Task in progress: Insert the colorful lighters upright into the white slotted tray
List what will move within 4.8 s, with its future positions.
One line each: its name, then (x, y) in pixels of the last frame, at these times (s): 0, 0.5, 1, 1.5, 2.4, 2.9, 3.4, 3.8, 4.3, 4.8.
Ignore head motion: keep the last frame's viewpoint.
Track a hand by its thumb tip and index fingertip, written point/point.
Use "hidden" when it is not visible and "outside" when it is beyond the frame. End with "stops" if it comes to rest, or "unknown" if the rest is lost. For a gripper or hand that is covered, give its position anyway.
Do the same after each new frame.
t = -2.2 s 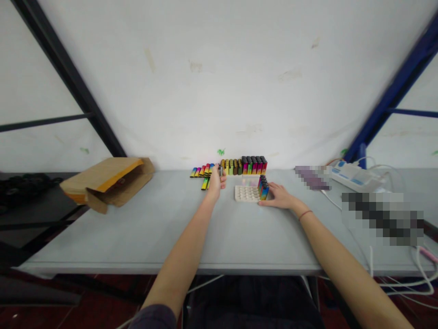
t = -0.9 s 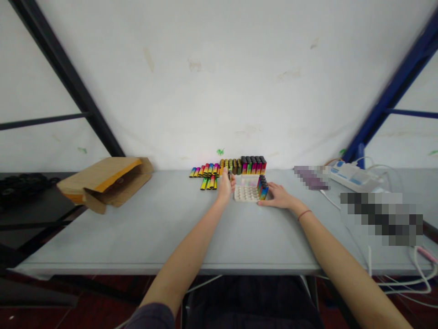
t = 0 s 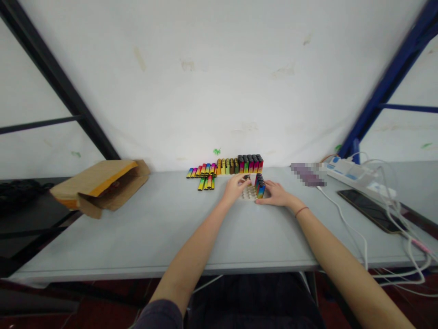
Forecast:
red gradient lighter: (209, 184) (209, 184) (209, 184) (214, 181) (223, 176) (228, 177) (223, 178) (224, 179) (223, 178) (235, 179)
left hand: (249, 182)/(251, 176) (250, 184)/(251, 177) (244, 184)/(254, 175) (214, 175)/(213, 175) (228, 175)/(225, 174) (234, 175)/(231, 175) (218, 169)/(223, 179) stops

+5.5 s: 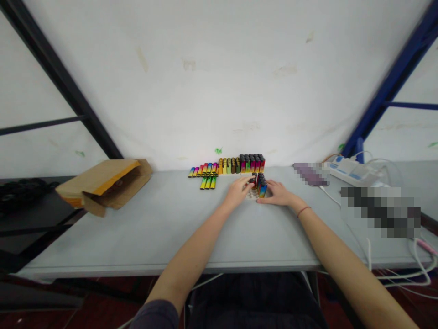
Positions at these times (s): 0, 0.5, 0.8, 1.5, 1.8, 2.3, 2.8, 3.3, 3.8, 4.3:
green gradient lighter: (213, 183) (213, 183) (216, 180) (224, 173) (224, 172) (223, 176) (221, 176) (223, 177) (228, 177) (248, 181)
left hand: (253, 185)/(256, 180) (249, 183)/(255, 176) (222, 175)/(224, 174) (220, 171)/(225, 174) (229, 168)/(224, 171) (218, 162)/(226, 175) (215, 166)/(220, 177) (217, 165)/(223, 179) (225, 166)/(230, 178) (251, 181)/(253, 179)

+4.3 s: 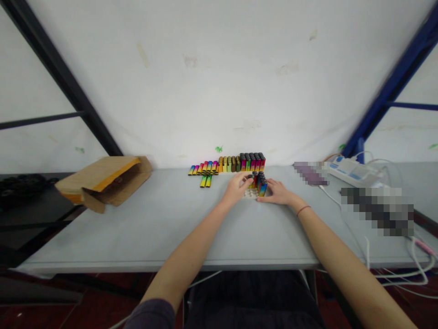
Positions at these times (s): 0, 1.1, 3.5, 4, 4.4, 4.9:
green gradient lighter: (208, 181) (208, 181) (229, 176) (231, 173) (246, 180) (253, 185)
left hand: (251, 180)/(253, 178) (232, 175)/(236, 169) (224, 165)/(228, 179) (236, 168)/(238, 171) (251, 180)/(251, 177) (255, 187)/(254, 181)

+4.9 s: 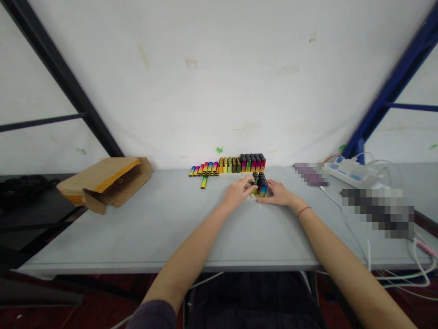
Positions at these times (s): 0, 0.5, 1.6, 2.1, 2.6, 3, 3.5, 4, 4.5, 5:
green gradient lighter: (204, 183) (204, 183) (210, 172) (211, 172) (212, 172) (215, 173) (233, 174) (253, 187) stops
left hand: (256, 187)/(255, 182) (246, 179)/(250, 174) (212, 168)/(213, 173) unknown

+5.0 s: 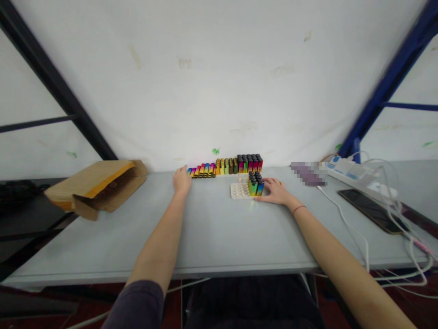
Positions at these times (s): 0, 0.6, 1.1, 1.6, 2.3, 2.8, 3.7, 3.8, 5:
blue gradient lighter: (189, 171) (185, 182) (213, 178) (220, 182) (218, 181) (217, 181) (241, 182) (241, 182) (245, 179)
left hand: (187, 175)/(189, 166) (184, 187)/(184, 187) (217, 171)/(220, 175) (217, 167)/(223, 181) (214, 172)/(218, 184) (215, 171)/(219, 183) (242, 183)/(243, 178) (241, 183)/(243, 176) (193, 178)/(193, 178)

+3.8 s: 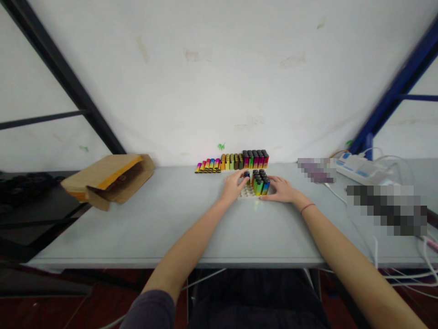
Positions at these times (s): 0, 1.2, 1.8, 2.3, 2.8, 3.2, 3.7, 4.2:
purple gradient lighter: (198, 167) (197, 168) (196, 175) (221, 178) (225, 174) stops
left hand: (247, 178)/(248, 171) (198, 172)/(198, 173) (195, 176)/(193, 177) (222, 165)/(224, 173) (234, 169)/(227, 173) (225, 162)/(229, 174) (221, 167)/(223, 179) (223, 162)/(228, 177)

